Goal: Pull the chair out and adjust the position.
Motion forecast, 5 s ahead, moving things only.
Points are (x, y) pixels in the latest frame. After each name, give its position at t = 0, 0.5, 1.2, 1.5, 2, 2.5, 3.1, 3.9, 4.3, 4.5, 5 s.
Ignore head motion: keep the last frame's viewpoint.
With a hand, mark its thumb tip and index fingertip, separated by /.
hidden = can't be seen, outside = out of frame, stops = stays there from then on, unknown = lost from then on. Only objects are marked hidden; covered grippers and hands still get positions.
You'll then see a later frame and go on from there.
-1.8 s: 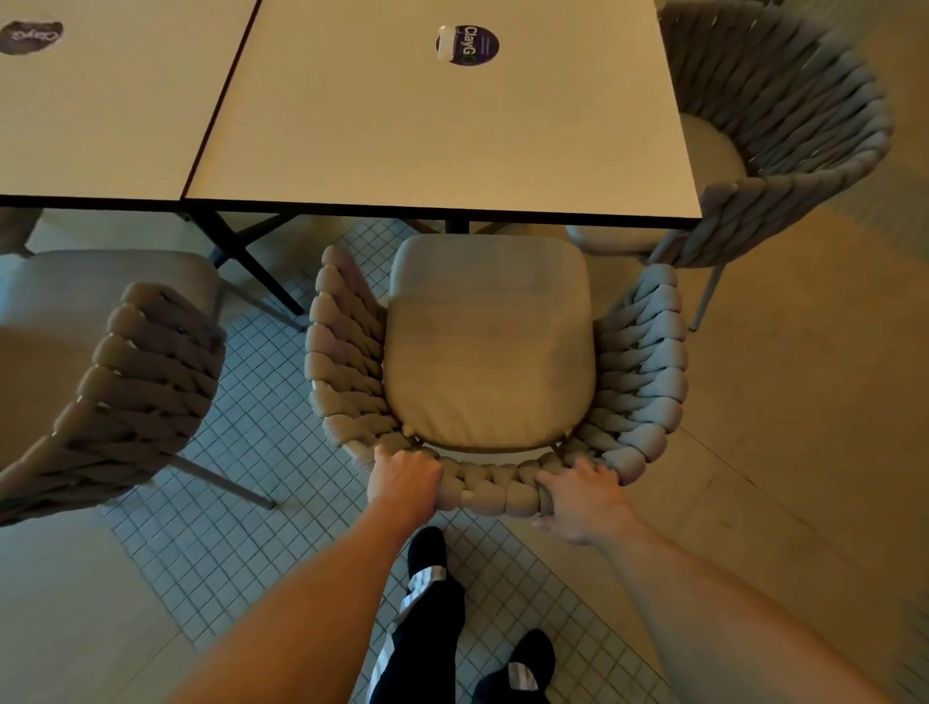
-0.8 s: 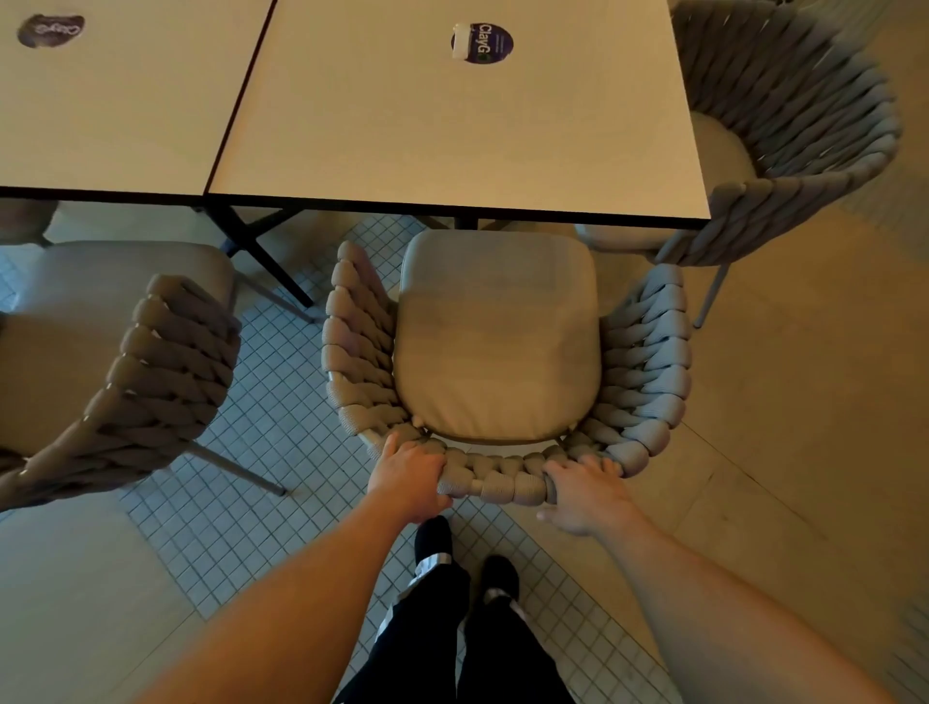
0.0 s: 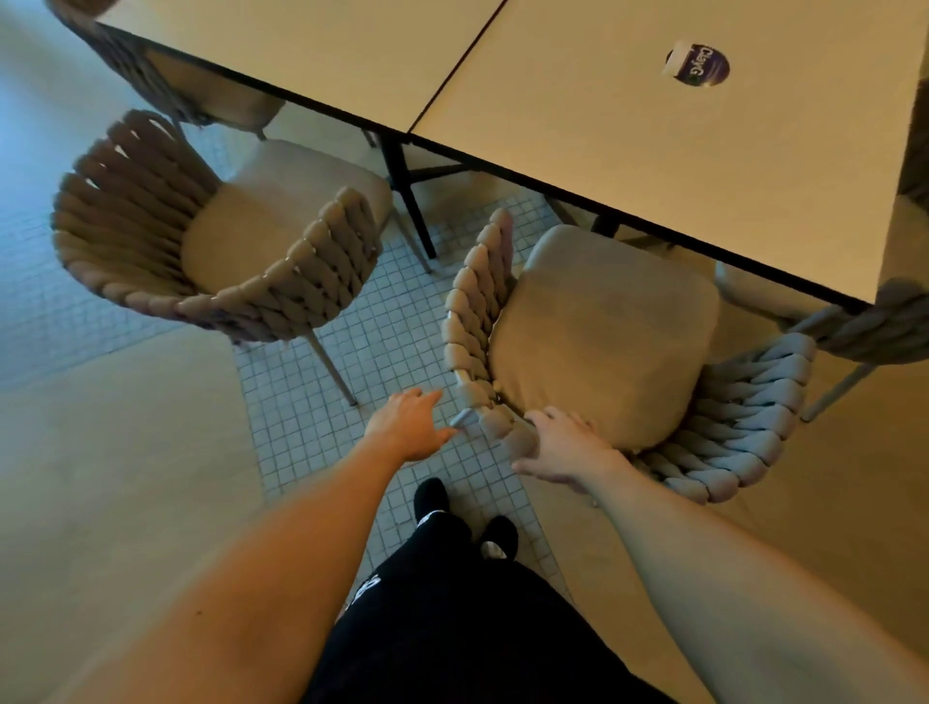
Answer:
woven-back taupe armchair: (239, 232) (239, 232) (239, 232) (239, 232) (252, 235) (256, 238) (242, 245) (263, 232) (285, 206) (285, 202) (270, 193)
left hand: (454, 427)/(437, 385) (339, 432)/(313, 398) (162, 389)/(141, 362) (149, 343)/(125, 316) (142, 311)/(124, 268) (108, 318)/(140, 266) (101, 303)/(120, 300) (159, 303)/(179, 297) (195, 275)/(217, 270) stops
right hand: (510, 463)/(526, 414) (401, 451)/(411, 390) (219, 395)/(240, 338) (199, 354)/(221, 307) (185, 310)/(215, 275) (160, 321)/(208, 290) (179, 330)/(203, 327) (247, 329)/(257, 327) (286, 300)/(290, 295) (285, 297)/(292, 288) (277, 299)/(284, 291)

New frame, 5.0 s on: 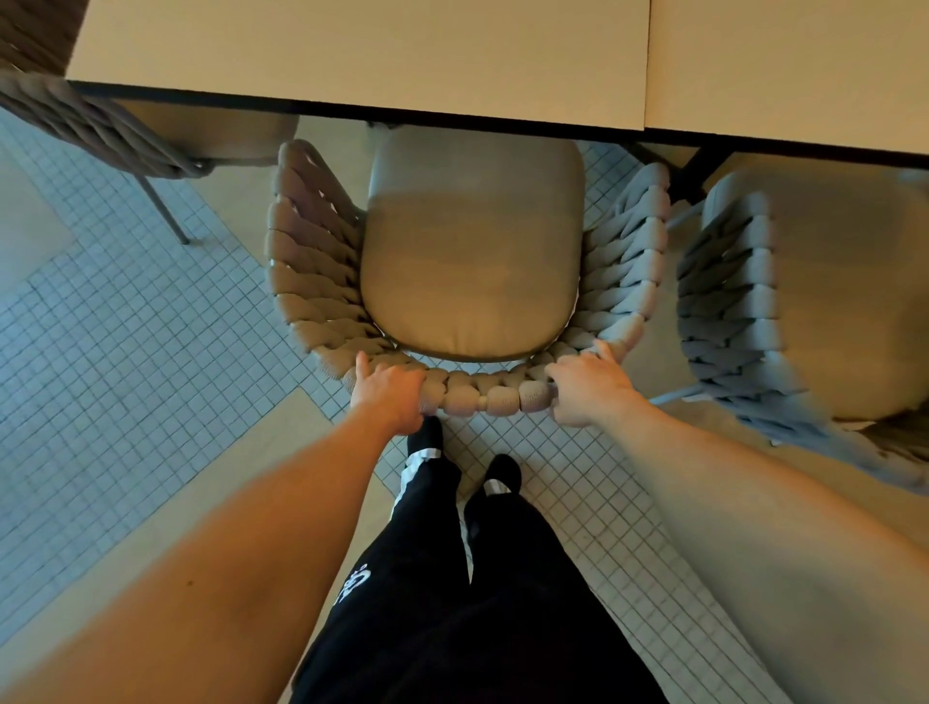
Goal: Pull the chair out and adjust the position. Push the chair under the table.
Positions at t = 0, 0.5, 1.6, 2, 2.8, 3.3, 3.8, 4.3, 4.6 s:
woven-back taupe armchair: (469, 264) (467, 262) (228, 200) stops
left hand: (419, 412)/(423, 386) (436, 401)/(419, 373) (132, 434)/(111, 408) (17, 423)/outside outside outside outside outside outside
right hand: (551, 403)/(553, 389) (542, 417)/(539, 384) (222, 413)/(223, 352) (116, 384)/(118, 330) outside outside outside outside outside

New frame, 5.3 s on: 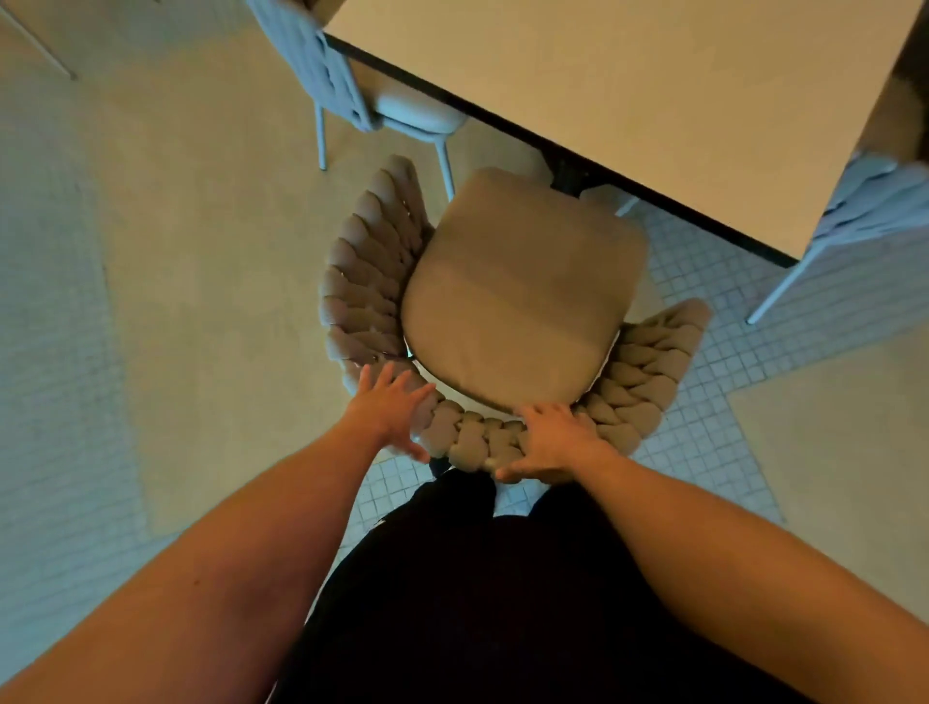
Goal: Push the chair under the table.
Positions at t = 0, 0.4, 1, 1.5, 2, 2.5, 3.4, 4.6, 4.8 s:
woven-back brown armchair: (508, 312) (509, 316) (500, 329) (515, 309) (514, 314) (530, 301) (523, 304) (522, 282) (522, 282)
left hand: (428, 459)/(433, 379) (407, 460)/(432, 390) (394, 435)/(405, 421) (423, 409)/(427, 402) (414, 409)/(422, 401) (432, 396)/(441, 386) (420, 386)/(430, 380) (346, 354)/(341, 289) (292, 323)/(276, 265)
right hand: (498, 473)/(518, 409) (465, 487)/(498, 431) (466, 482)/(487, 455) (516, 460)/(516, 430) (498, 466)/(506, 435) (520, 452)/(524, 423) (483, 445)/(513, 414) (371, 393)/(407, 340) (315, 358)/(348, 300)

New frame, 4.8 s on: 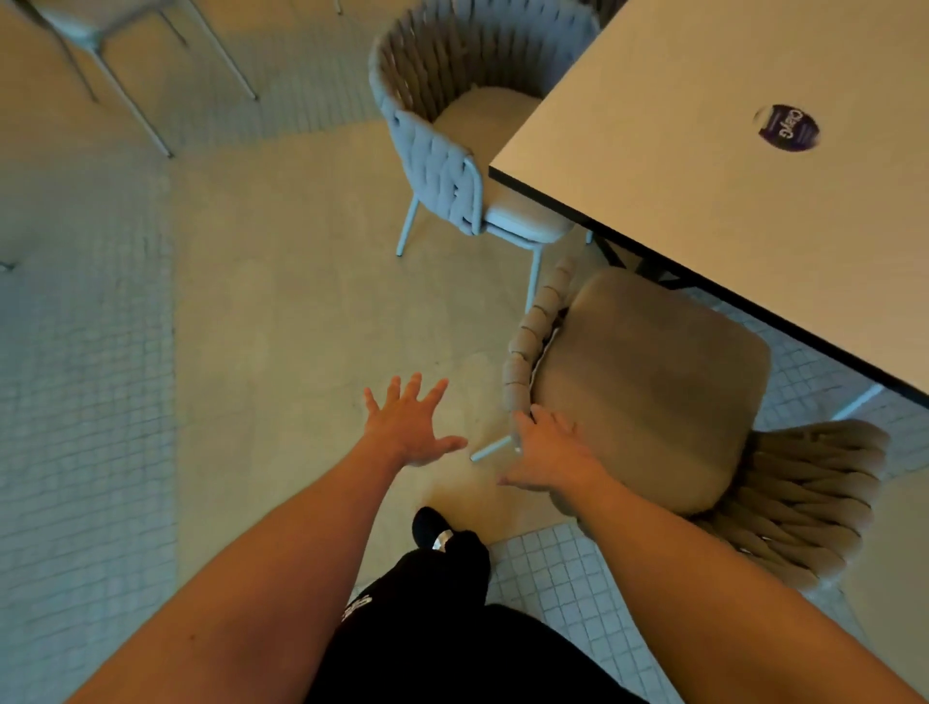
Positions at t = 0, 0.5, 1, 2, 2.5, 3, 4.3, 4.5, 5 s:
woven-back grey armchair: (479, 128) (479, 128) (479, 128) (479, 128) (479, 128) (479, 128) (483, 70) (482, 72) (477, 59)
left hand: (466, 437)/(442, 374) (345, 402)/(310, 353) (273, 342)/(233, 300) (248, 131)/(233, 117) (219, 34)/(224, 32) outside outside/(455, 7) outside/(442, 21) outside
right hand: (492, 477)/(512, 413) (390, 414)/(406, 354) (329, 347)/(344, 297) (299, 148)/(321, 131) (269, 51)/(296, 48) (318, 8)/(343, 9) outside/(431, 42) (396, 7)/(421, 52) (387, 21)/(401, 53)

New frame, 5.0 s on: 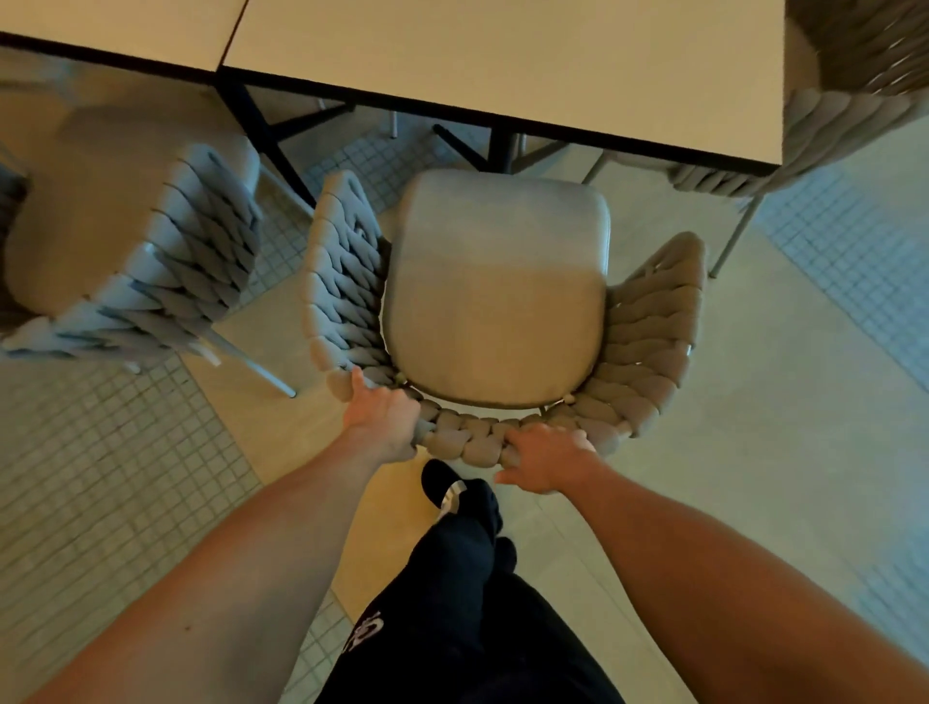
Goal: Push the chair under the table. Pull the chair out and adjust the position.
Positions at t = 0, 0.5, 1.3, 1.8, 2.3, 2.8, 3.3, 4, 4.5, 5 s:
woven-back grey armchair: (493, 308) (475, 335) (478, 312) (481, 309) (479, 310) (480, 315) (254, 245) stops
left hand: (404, 442)/(397, 436) (382, 464)/(376, 457) (375, 430)/(374, 427) (381, 431)/(380, 424) (383, 432)/(387, 415) (404, 440)/(387, 385) (297, 458)/(289, 427) outside outside outside
right hand: (494, 475)/(510, 439) (469, 502)/(486, 465) (464, 470)/(484, 440) (469, 467)/(487, 438) (470, 469)/(491, 436) (463, 486)/(486, 430) (403, 480)/(421, 439) (82, 469)/(102, 425) outside outside

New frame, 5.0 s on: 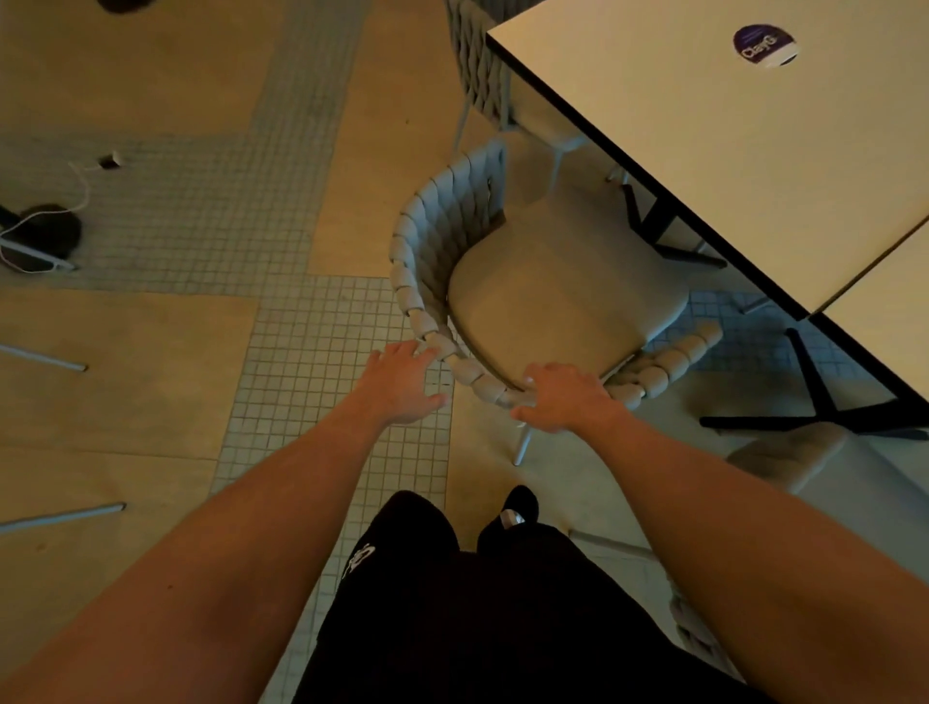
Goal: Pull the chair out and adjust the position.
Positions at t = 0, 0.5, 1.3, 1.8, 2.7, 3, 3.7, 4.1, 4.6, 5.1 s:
woven-back grey armchair: (549, 287) (542, 306) (534, 303) (540, 322) (590, 293) (592, 294) (591, 289) (590, 284) (591, 275) (591, 275)
left hand: (451, 396)/(437, 345) (432, 361)/(445, 309) (408, 318)/(422, 318) (415, 347)/(428, 347) (476, 319)/(485, 316) (478, 324)/(486, 321) (475, 320)/(487, 319) (486, 339)/(509, 311) (494, 306)/(500, 279) (452, 272)/(453, 243)
right hand: (512, 410)/(530, 382) (484, 382)/(516, 362) (449, 383)/(485, 381) (462, 417)/(496, 413) (523, 383)/(553, 382) (525, 387)/(555, 387) (519, 383)/(549, 380) (516, 377)/(554, 365) (518, 351)/(555, 340) (478, 307)/(513, 289)

